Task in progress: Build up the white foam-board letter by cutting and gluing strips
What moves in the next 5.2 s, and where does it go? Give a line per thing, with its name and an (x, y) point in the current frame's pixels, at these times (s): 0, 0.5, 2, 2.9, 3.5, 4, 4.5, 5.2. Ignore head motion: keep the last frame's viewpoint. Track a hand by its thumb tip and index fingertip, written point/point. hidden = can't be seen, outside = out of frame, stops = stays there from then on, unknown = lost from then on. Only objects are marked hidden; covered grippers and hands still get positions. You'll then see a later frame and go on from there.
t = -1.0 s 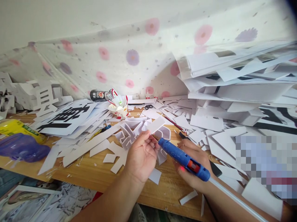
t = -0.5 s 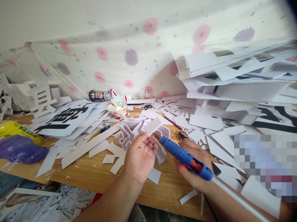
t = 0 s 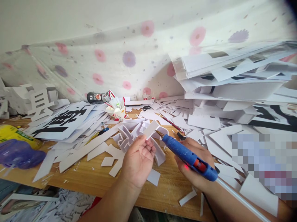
blue hot glue gun: (188, 157) (187, 157) (189, 156) (186, 157) (191, 155) (190, 154) (185, 152) (200, 132)
short white foam-board strip: (151, 129) (151, 130) (150, 132) (150, 132) (150, 134) (149, 135) (144, 135) (158, 148)
left hand: (144, 137)/(143, 140) (147, 138)/(146, 140) (146, 140)/(145, 143) (145, 140)/(144, 143) (145, 140)/(144, 145) (145, 141)/(144, 146) (141, 141)/(137, 145) (152, 142)/(149, 149)
right hand: (179, 158)/(183, 164) (179, 159)/(183, 164) (179, 157)/(182, 162) (179, 159)/(182, 163) (180, 154)/(175, 155) (179, 154)/(179, 158) (179, 155)/(190, 164) (187, 139)/(189, 140)

